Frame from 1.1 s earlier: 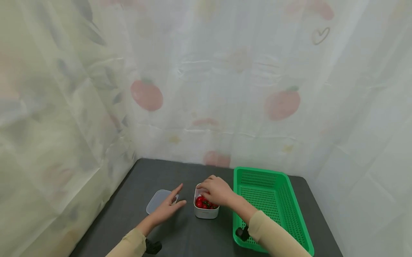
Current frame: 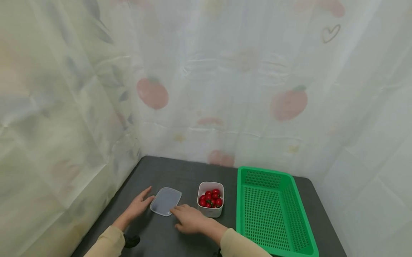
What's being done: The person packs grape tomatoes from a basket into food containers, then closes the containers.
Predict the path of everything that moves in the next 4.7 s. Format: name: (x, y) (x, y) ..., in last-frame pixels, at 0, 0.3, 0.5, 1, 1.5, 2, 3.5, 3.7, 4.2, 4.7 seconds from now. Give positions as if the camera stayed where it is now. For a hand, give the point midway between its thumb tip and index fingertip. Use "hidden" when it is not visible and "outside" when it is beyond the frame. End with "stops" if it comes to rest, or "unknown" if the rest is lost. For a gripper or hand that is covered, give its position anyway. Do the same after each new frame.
translucent square plastic lid: (165, 201) (165, 201) (165, 201) (165, 201) (166, 201) (163, 198) (203, 178) (207, 182) (211, 193) (211, 195)
left hand: (147, 193) (147, 193) (148, 191) (151, 188) (154, 187) (150, 183) (188, 178) (191, 183) (195, 194) (197, 197)
right hand: (168, 219) (168, 216) (168, 212) (168, 204) (170, 201) (164, 198) (209, 183) (213, 187) (216, 198) (218, 201)

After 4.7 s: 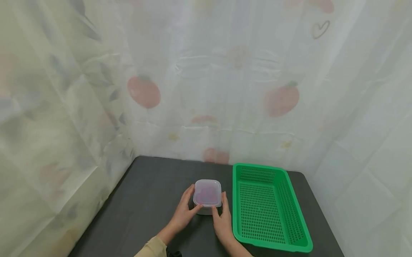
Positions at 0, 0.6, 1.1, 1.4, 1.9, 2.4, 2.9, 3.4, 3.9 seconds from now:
right hand: (214, 199) (212, 198) (210, 199) (210, 200) (211, 200) (205, 195) (210, 194) unknown

